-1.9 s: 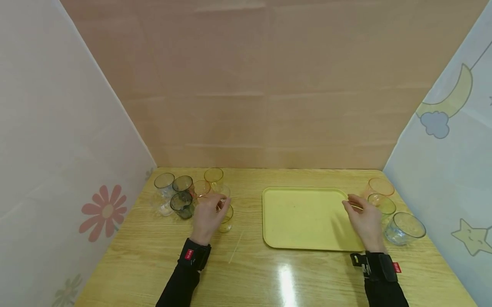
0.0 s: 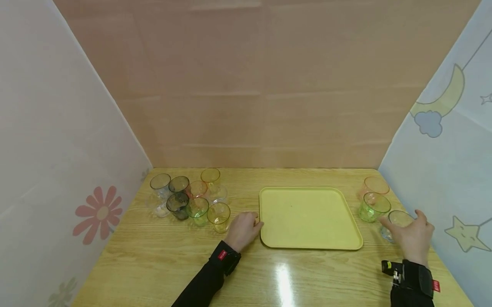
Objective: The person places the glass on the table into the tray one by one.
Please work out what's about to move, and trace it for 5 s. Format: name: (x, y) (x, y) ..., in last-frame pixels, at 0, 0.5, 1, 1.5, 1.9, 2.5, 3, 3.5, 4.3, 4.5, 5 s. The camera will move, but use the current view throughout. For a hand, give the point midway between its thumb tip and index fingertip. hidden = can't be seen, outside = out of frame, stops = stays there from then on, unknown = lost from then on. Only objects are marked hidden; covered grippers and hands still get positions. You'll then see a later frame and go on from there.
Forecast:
blue transparent glass: (396, 225) (397, 225) (403, 220) (401, 208) (376, 203) (349, 202) (343, 199) (339, 192) (335, 190) stops
right hand: (409, 216) (408, 221) (414, 213) (406, 201) (381, 197) (352, 198) (347, 195) (344, 188) (342, 184) stops

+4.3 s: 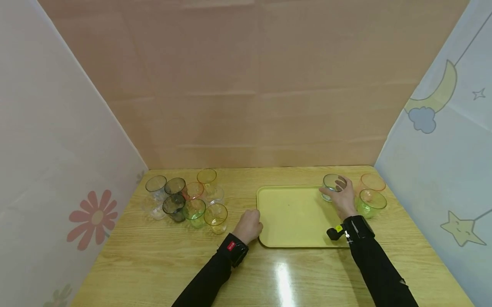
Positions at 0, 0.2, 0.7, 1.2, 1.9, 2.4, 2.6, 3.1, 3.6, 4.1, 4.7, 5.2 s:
right hand: (339, 182) (339, 182) (339, 181) (341, 182) (352, 177) (366, 178) (372, 182) (388, 190) (385, 198) (380, 201) (378, 201) (377, 195)

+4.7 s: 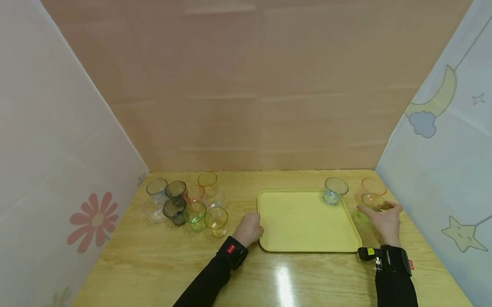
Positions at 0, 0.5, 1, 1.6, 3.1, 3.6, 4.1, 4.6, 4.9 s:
green transparent glass: (371, 208) (376, 205) (370, 202) (354, 202) (344, 210) stops
right hand: (380, 205) (379, 199) (375, 197) (357, 197) (352, 208) (352, 207) (352, 208) (354, 210) (360, 215)

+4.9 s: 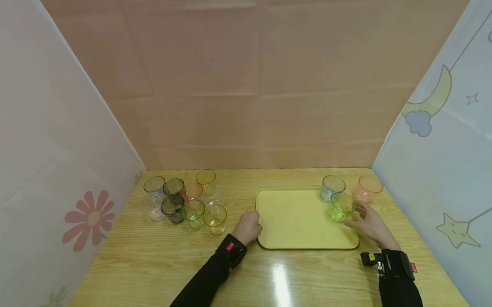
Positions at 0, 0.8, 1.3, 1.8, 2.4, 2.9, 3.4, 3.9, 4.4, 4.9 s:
orange transparent glass: (367, 189) (367, 189) (367, 189) (367, 188) (368, 189) (370, 188) (375, 188) (376, 190) (380, 194) (372, 206)
right hand: (357, 213) (384, 197) (384, 189) (380, 183) (377, 184) (378, 181) (381, 181) (381, 183) (383, 188) (376, 200)

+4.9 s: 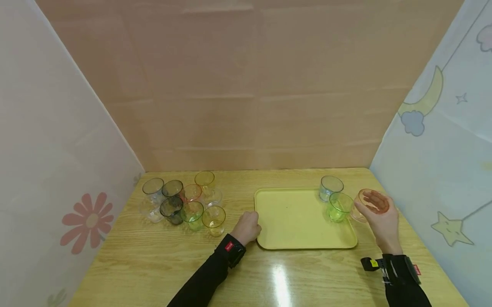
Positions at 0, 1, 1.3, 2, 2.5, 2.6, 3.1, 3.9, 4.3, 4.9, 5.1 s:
orange transparent glass: (370, 206) (363, 218) (357, 223) (351, 228) stops
left hand: (259, 230) (259, 229) (259, 229) (259, 230) (259, 229) (260, 229) (260, 230) (259, 229) (254, 227) (233, 219) (227, 219)
right hand: (374, 200) (365, 214) (360, 220) (355, 226) (357, 224) (359, 221) (372, 210) (360, 211) (352, 216) stops

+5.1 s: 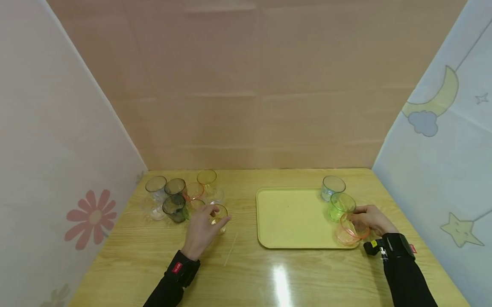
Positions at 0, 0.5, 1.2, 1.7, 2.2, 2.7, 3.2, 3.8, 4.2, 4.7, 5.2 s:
yellow transparent glass: (218, 218) (217, 218) (225, 222) (230, 224) (245, 214) (264, 206) (282, 197) (299, 190) (302, 190) (305, 189) (310, 191)
left hand: (228, 218) (223, 217) (231, 221) (236, 224) (252, 216) (273, 208) (291, 198) (306, 191) (308, 190) (310, 189) (314, 191)

